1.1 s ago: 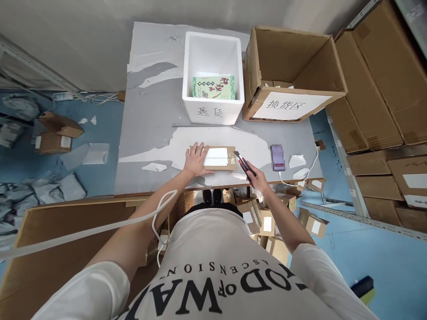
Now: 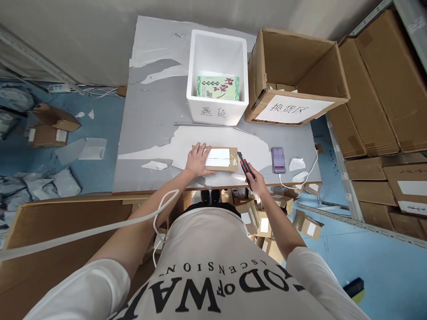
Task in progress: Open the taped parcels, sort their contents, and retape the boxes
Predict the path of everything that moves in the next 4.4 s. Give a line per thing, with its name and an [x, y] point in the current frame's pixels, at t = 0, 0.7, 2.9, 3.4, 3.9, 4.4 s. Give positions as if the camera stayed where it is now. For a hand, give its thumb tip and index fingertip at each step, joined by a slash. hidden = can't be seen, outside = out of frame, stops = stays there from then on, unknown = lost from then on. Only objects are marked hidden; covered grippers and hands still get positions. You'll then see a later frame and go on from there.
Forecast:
red and black utility knife: [246, 167] [249, 184] [233, 182] [243, 159] [238, 147] [243, 170]
right hand: [247, 173]/[248, 163] [251, 188]/[249, 178] [234, 182]/[233, 178] [242, 158]/[241, 158] [236, 147]/[237, 146] [243, 175]/[246, 163]

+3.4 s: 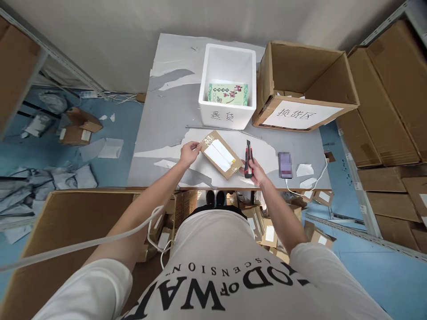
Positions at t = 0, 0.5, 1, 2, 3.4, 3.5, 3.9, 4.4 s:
small brown cardboard parcel: [221, 155] [221, 157] [221, 159] [220, 160] [219, 166] stops
red and black utility knife: [248, 160] [244, 149] [249, 171] [247, 171] [252, 169] [252, 168] [253, 174] [253, 174]
right hand: [248, 160]/[247, 160] [242, 149]/[243, 149] [248, 176]/[251, 165] [247, 176]/[251, 165] [253, 176]/[254, 167] [252, 177]/[253, 168] [244, 160]/[247, 149] [232, 149]/[231, 150]

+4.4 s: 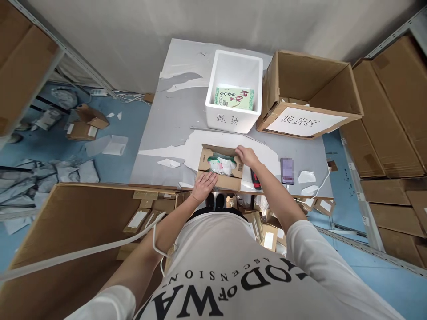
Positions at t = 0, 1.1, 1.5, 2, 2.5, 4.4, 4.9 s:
large crumpled white paper: [222, 165] [222, 165] [222, 165] [217, 166] hidden hidden [266, 156]
left hand: [210, 184]/[219, 179] [213, 171]/[208, 152] [214, 180]/[199, 152] [214, 169]/[211, 156] [215, 158]/[216, 155] [223, 163]/[223, 161] [216, 163]/[215, 162]
right hand: [235, 152]/[234, 153] [231, 174]/[239, 162] [232, 177]/[244, 156] [222, 172]/[216, 159] [226, 163]/[223, 162] unknown

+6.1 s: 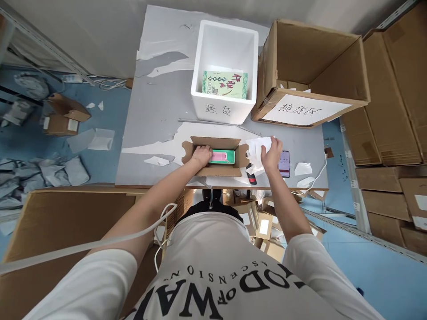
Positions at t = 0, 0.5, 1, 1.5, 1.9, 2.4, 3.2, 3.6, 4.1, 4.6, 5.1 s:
small brown cardboard parcel: [216, 156] [216, 158] [214, 157] [210, 143] [208, 129] stops
green and white product box: [218, 156] [213, 158] [208, 152] [215, 132] [225, 170] [217, 175] [219, 173] [220, 173] [219, 175] [218, 174] [171, 156]
light blue bottle: hidden hidden hidden hidden hidden hidden hidden hidden hidden [217, 170] [225, 164]
left hand: [207, 163]/[211, 153] [207, 176]/[210, 168] [207, 171]/[211, 165] [202, 156]/[208, 150] [202, 154]/[204, 134] [219, 184]/[216, 163] [220, 181]/[216, 161] [220, 179]/[216, 161] [222, 177]/[218, 162] [222, 178]/[216, 161] [187, 162]/[167, 151]
right hand: [259, 148]/[264, 141] [227, 158]/[224, 155] [217, 157]/[216, 144] [226, 144]/[226, 125] [228, 178]/[224, 167] [221, 183]/[217, 169] [234, 175]/[224, 169] [229, 175]/[224, 175] [215, 177]/[219, 160] [219, 176]/[216, 156] [239, 171]/[234, 149]

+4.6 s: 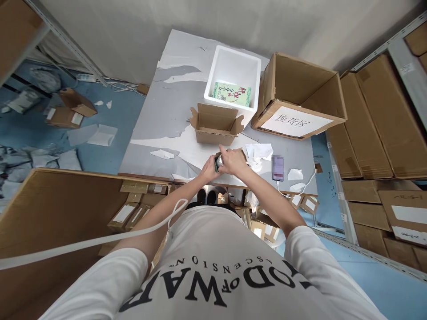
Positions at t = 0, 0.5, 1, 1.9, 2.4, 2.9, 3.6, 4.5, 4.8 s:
green and white product box: [223, 162] [184, 142] [185, 141] [185, 141] [185, 141] [185, 141] [185, 141] [185, 141] [182, 140]
light blue bottle: [221, 161] [233, 147] [229, 165] [232, 168] [236, 162] [232, 157] [236, 156] [222, 122] [195, 119]
left hand: [223, 172]/[219, 157] [193, 155]/[176, 143] unknown
right hand: [222, 167]/[221, 149] [244, 153]/[241, 135] [238, 159]/[234, 153] [236, 141]/[234, 147] [257, 143]/[244, 133] [248, 138]/[243, 134] [252, 139]/[251, 135] [236, 118]/[240, 105] [196, 123]/[205, 105]

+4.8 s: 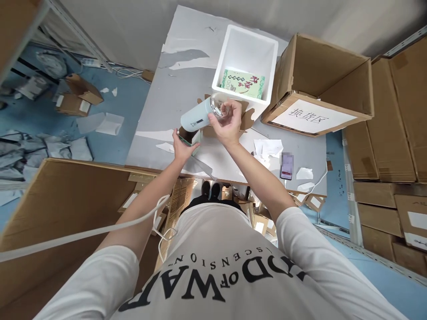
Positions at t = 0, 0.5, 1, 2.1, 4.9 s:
small white paper slip: [272, 148] [272, 148] [272, 148] [272, 148] [272, 138]
green and white product box: [187, 135] [217, 146] [230, 159] [234, 161] [333, 99]
light blue bottle: [202, 114] [236, 145] [238, 158] hidden hidden
left hand: [201, 145]/[176, 127] [222, 159]/[212, 136] [233, 170]/[228, 148] [230, 169]/[231, 159] [207, 137]/[202, 128]
right hand: [204, 119]/[214, 98] [243, 149]/[255, 132] [233, 167]/[236, 155] [257, 162]/[261, 152] [273, 129]/[277, 120]

